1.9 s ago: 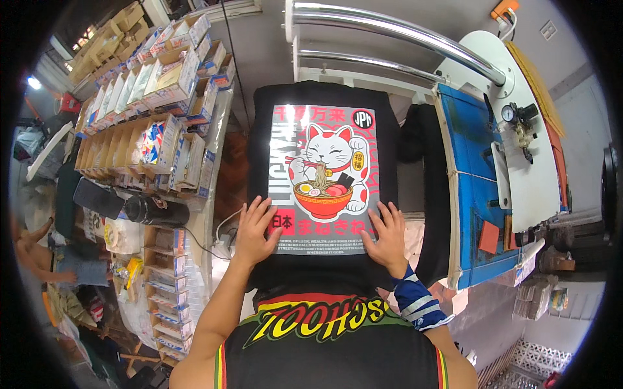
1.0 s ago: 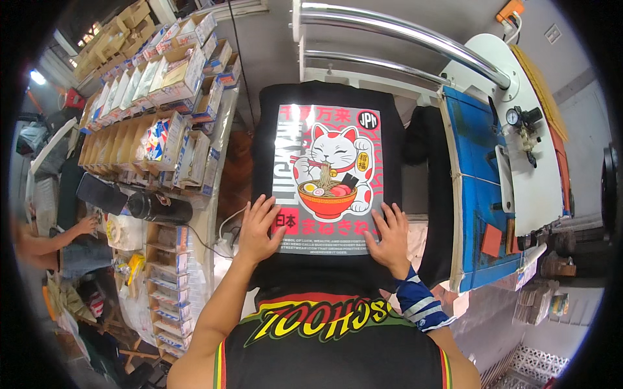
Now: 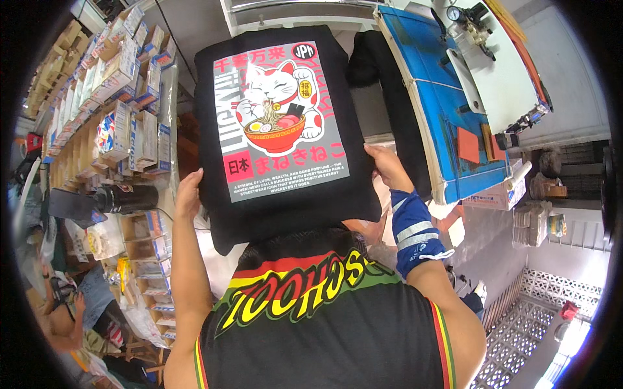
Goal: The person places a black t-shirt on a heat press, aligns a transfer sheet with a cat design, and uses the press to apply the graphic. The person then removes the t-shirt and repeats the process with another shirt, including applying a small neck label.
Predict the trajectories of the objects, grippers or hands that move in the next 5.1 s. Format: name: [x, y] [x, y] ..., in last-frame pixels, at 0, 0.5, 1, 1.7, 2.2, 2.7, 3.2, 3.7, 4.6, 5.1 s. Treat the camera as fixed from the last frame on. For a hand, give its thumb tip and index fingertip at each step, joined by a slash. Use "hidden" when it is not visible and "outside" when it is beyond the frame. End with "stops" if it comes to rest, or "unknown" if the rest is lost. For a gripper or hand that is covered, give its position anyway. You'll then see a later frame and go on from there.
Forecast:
left hand: [201, 169]/[207, 170] [193, 179]/[192, 176] [190, 180]/[190, 178] [206, 198]/[207, 193] [236, 186]/[230, 176] [234, 186]/[228, 175] [208, 159]/[199, 153] [196, 165]/[189, 139] [236, 205]/[230, 191] [239, 203]/[232, 191]
right hand: [365, 146]/[360, 151] [383, 149]/[379, 148] [382, 150]/[378, 150] [375, 163]/[372, 165] [345, 169]/[348, 156] [342, 171]/[346, 157] [363, 138]/[371, 133] [375, 141]/[376, 130] [495, 137]/[505, 135] [479, 139]/[494, 136]

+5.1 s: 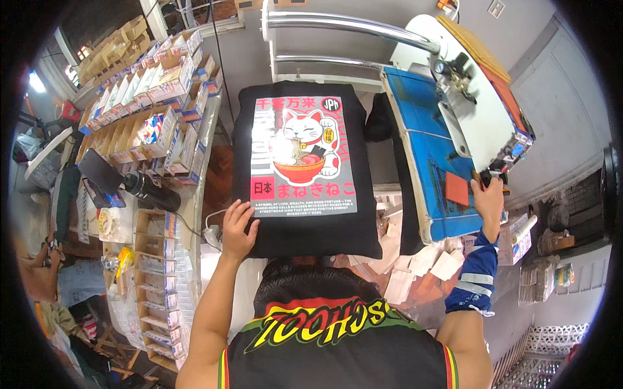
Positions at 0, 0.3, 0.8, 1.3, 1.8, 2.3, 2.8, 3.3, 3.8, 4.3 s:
blue and white heat press head: [453, 136] [424, 134] [346, 128] [325, 124] [379, 124] [449, 133] stops
left hand: [256, 223]/[252, 210] [258, 220]/[254, 209] [233, 209]/[232, 208] [229, 282]/[228, 281] [216, 227]/[216, 224] [264, 200]/[262, 191] stops
right hand: [474, 183]/[488, 179] [445, 182]/[465, 171] [370, 176]/[422, 137] [336, 176]/[397, 125] [408, 178]/[459, 145] [342, 204]/[345, 196] [333, 204]/[342, 188] stops

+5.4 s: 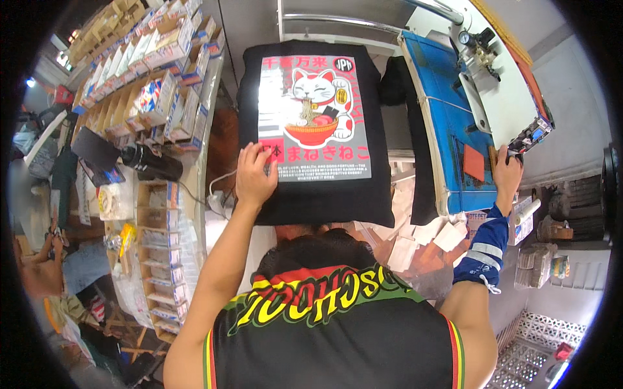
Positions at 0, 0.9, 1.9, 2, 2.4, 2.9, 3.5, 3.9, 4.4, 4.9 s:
blue and white heat press head: [467, 107] [359, 93] [310, 100] stops
black t-shirt with portrait print: [414, 131] [414, 131] [414, 131] [414, 131] [474, 153] [450, 330] outside [447, 382] [447, 382] hidden
left hand: [273, 163]/[269, 151] [224, 171]/[218, 162] [389, 226]/[385, 226] [392, 207]/[395, 207] [446, 184]/[437, 177] outside [521, 369]/[519, 372] [465, 358]/[466, 362] [358, 375]/[357, 374] [314, 356]/[313, 357]
right hand: [502, 145]/[507, 157] [367, 140]/[443, 97] [453, 183]/[455, 174] [489, 172]/[497, 167] [514, 179]/[508, 174] [486, 296]/[466, 293] outside [386, 355]/[376, 356] [344, 263]/[346, 255] [350, 300]/[357, 294]

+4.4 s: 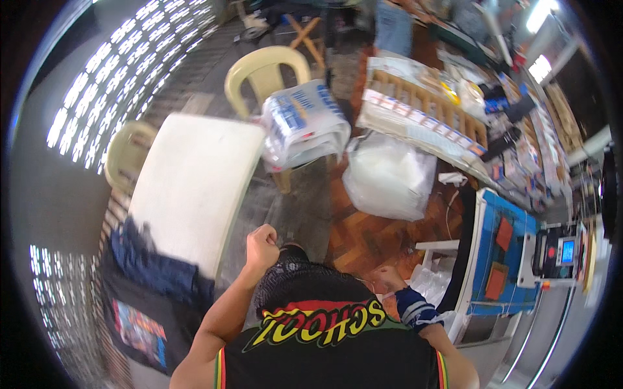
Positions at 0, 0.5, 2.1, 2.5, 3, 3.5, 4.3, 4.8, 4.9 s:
blue and white heat press head: [526, 255] [526, 255] [526, 255] [481, 245] [484, 244] [524, 263] [525, 260] [528, 255] [529, 254]
left hand: [266, 239]/[271, 239] [322, 202]/[313, 200] [313, 198]/[314, 193] [344, 165]/[341, 164] [376, 162]/[374, 163] [379, 184]/[375, 185] [358, 209]/[358, 206] [365, 231]/[364, 226] [363, 232]/[363, 228]
right hand: [373, 270]/[375, 275] [359, 265]/[358, 274] [499, 270]/[501, 274] [519, 256]/[533, 250] [528, 241]/[528, 243] [530, 232]/[527, 249] [526, 239]/[530, 243] stops

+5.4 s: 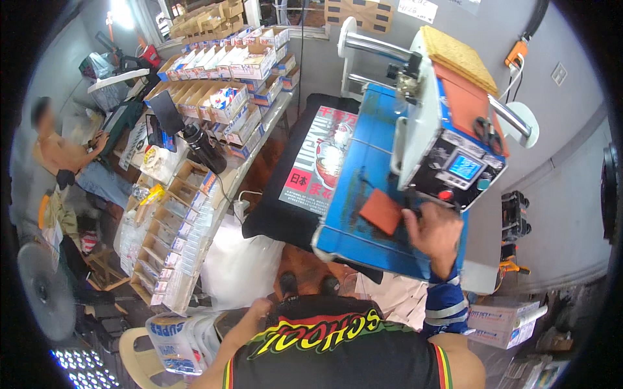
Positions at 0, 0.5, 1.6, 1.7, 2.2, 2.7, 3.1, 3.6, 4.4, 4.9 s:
black t-shirt with cat design: [297, 180] [328, 184] outside outside hidden outside outside stops
lucky cat transfer sheet: [319, 160] [319, 160] hidden hidden hidden outside outside stops
blue and white heat press head: [414, 160] [487, 183] hidden hidden hidden hidden [493, 187] stops
translucent lettered transfer sheets: [185, 342] [185, 342] [185, 342] [185, 342] [185, 342] [185, 342] [180, 342] [155, 331] [157, 329] [134, 251]
plain black t-shirt: hidden hidden hidden hidden hidden hidden hidden [159, 352] [173, 356] [218, 322]
left hand: [270, 308]/[270, 306] [240, 217]/[249, 217] outside unknown
right hand: [407, 212]/[424, 216] [492, 223]/[499, 232] [105, 295]/[106, 294] [68, 318]/[69, 318] outside [283, 292]/[284, 285] [353, 287]/[352, 279] [196, 347]/[195, 343] [188, 348]/[186, 345] [259, 342]/[254, 329]

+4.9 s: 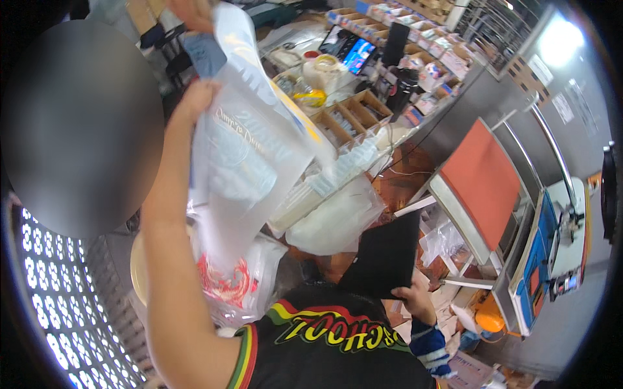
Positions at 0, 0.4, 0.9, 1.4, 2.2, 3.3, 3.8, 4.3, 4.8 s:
translucent lettered transfer sheets: [248, 136] [278, 147] [279, 131] stops
plain black t-shirt: [385, 258] [425, 281] [422, 267] [431, 297] [436, 276] [474, 201] [493, 216] [523, 178] [509, 186]
left hand: [217, 89]/[220, 94] [241, 123]/[232, 126] [399, 241]/[397, 237] [441, 314]/[448, 312] [412, 233]/[405, 215] [452, 148]/[449, 145] [455, 175]/[460, 172] [493, 95]/[487, 93] [447, 136]/[444, 133]
right hand: [392, 292]/[388, 278] [419, 301]/[419, 287] [396, 303]/[398, 286] [430, 312]/[434, 303] [442, 301]/[445, 300] [521, 273]/[526, 273] [523, 258]/[528, 254] [555, 208]/[560, 211] [491, 170]/[493, 166]

